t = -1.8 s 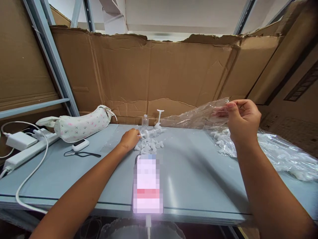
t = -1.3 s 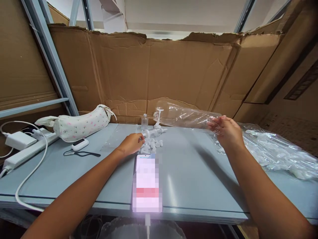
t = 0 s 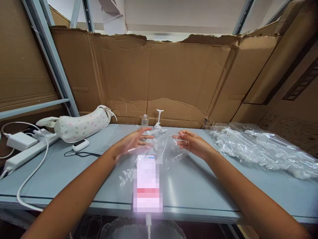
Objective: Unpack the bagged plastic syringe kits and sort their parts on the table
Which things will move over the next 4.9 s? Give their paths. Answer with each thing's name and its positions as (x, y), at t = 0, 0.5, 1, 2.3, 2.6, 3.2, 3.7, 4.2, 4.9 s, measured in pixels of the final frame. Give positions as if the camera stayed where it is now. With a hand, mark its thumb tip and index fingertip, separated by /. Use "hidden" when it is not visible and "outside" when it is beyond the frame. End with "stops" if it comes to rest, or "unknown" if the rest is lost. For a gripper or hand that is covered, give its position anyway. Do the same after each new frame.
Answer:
clear plastic bag: (152, 156) (148, 182) (158, 182) (160, 180) (160, 176) (162, 153) (164, 147) (165, 144) (166, 142)
left hand: (145, 128)/(152, 129) (160, 153)/(164, 134) (159, 147)/(160, 131) (151, 138)/(150, 134) (155, 138)/(152, 131) (151, 136)/(149, 136) (155, 141)/(154, 136) (151, 139)/(150, 135) (153, 145)/(152, 137)
right hand: (180, 134)/(179, 134) (173, 139)/(170, 139) (176, 137)/(174, 135) (173, 140)/(174, 138) (177, 135)/(179, 134) (172, 144)/(171, 130) (176, 138)/(175, 130) (176, 137)/(175, 132) (178, 135)/(177, 131)

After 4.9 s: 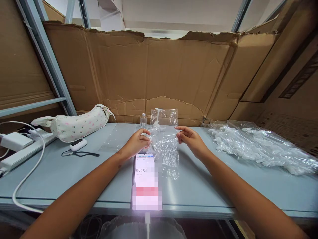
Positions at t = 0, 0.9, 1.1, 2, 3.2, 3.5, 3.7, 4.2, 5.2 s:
clear plastic bag: (164, 141) (164, 137) (165, 135) (174, 133) (164, 128) (164, 129) (163, 130) (165, 124) (148, 111)
left hand: (151, 144)/(150, 136) (149, 145)/(146, 137) (149, 143)/(145, 137) (155, 145)/(156, 130) (153, 135)/(154, 129) (153, 137)/(154, 132) (154, 138)/(155, 133) (151, 138)/(153, 125) (131, 128)/(135, 118)
right hand: (177, 133)/(176, 129) (176, 134)/(176, 131) (176, 135)/(177, 134) (182, 131)/(185, 132) (174, 141)/(167, 127) (170, 139)/(164, 131) (168, 144)/(163, 132) (167, 142)/(163, 132) (172, 141)/(169, 128)

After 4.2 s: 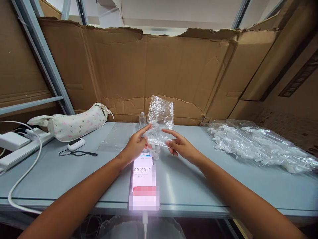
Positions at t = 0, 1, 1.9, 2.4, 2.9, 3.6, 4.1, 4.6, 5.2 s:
clear plastic bag: (160, 123) (142, 110) (122, 131) (123, 131) (124, 132) (120, 125) stops
clear syringe barrel: hidden (149, 131) (149, 131) (149, 131) (149, 131) (151, 130) (154, 128) (167, 134) (167, 136)
white syringe plunger: hidden hidden (137, 135) (137, 135) (137, 135) (139, 133) (141, 126) (177, 132) (187, 134)
left hand: (149, 137)/(152, 125) (129, 128)/(133, 117) (106, 141)/(111, 134) (126, 133)/(128, 130) (126, 134)/(124, 131) (135, 128)/(135, 128) (138, 125)/(142, 119) (167, 135)/(169, 118) (150, 136)/(152, 133)
right hand: (165, 141)/(162, 131) (170, 141)/(167, 127) (169, 140)/(166, 132) (168, 140)/(164, 136) (167, 141)/(163, 137) (167, 142)/(163, 137) (169, 140)/(165, 133) (174, 137)/(175, 125) (183, 125)/(172, 130)

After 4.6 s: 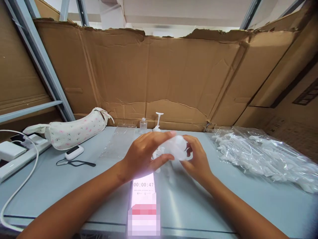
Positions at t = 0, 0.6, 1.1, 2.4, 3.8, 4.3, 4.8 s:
clear syringe barrel: (170, 147) (170, 148) (170, 151) (168, 148) (165, 152) (161, 148) (161, 140)
white syringe plunger: (181, 147) (192, 148) (195, 149) (190, 148) (188, 150) (184, 144) (191, 139)
left hand: (170, 154)/(172, 137) (152, 149)/(154, 146) (156, 154)/(150, 154) (154, 153)/(153, 150) (159, 160)/(161, 143) (159, 156)/(154, 143) (158, 144)/(155, 133)
right hand: (178, 151)/(179, 138) (188, 139)/(175, 143) (187, 140)/(176, 145) (183, 140)/(174, 144) (183, 141)/(180, 148) (183, 142)/(179, 148) (187, 137)/(183, 142)

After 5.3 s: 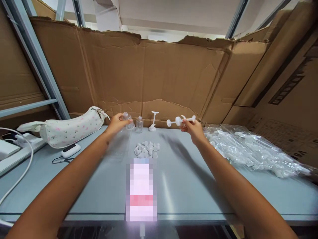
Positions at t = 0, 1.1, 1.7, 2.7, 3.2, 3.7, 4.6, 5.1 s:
clear syringe barrel: (128, 121) (147, 120) stops
white syringe plunger: (181, 121) (166, 125) (173, 130) (170, 121) stops
clear plastic kit bag: hidden hidden hidden hidden (217, 140) (197, 138) (172, 145) (169, 147)
bagged syringe kit: hidden hidden hidden hidden (223, 145) (204, 145) (203, 149) (203, 149)
left hand: (133, 120)/(128, 118) (150, 127)/(147, 122) (156, 131)/(154, 128) (149, 144)/(150, 139) (146, 150)/(146, 148) (146, 152)/(147, 151) (148, 140)/(150, 145) (150, 156)/(156, 147)
right hand: (181, 118)/(183, 121) (166, 122)/(168, 121) (168, 130)/(168, 127) (181, 124)/(184, 122) (215, 137)/(223, 136) (211, 130)/(206, 130) (173, 141)/(171, 143) (171, 144)/(167, 146)

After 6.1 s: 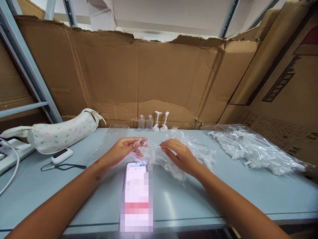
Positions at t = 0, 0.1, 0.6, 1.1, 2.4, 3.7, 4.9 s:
clear plastic kit bag: (161, 157) (161, 156) (159, 155) (163, 143) (172, 131) (175, 123) (175, 118)
clear syringe with white plunger: (162, 160) (162, 159) (161, 158) (162, 142) (144, 135) (129, 140) (124, 137)
bunch of white nozzle tips: (175, 171) (175, 169) hidden hidden (189, 134) (189, 126) (189, 126)
left hand: (143, 143)/(148, 140) (144, 144)/(148, 139) (146, 164)/(153, 151) (145, 155)/(151, 136) (124, 136)/(130, 136) (117, 138)/(119, 138) (110, 135)/(113, 134)
right hand: (164, 149)/(159, 150) (165, 148)/(160, 150) (165, 149)/(159, 151) (171, 140)/(170, 128) (191, 124)/(183, 127) (193, 112)/(186, 115) (191, 105)/(187, 109)

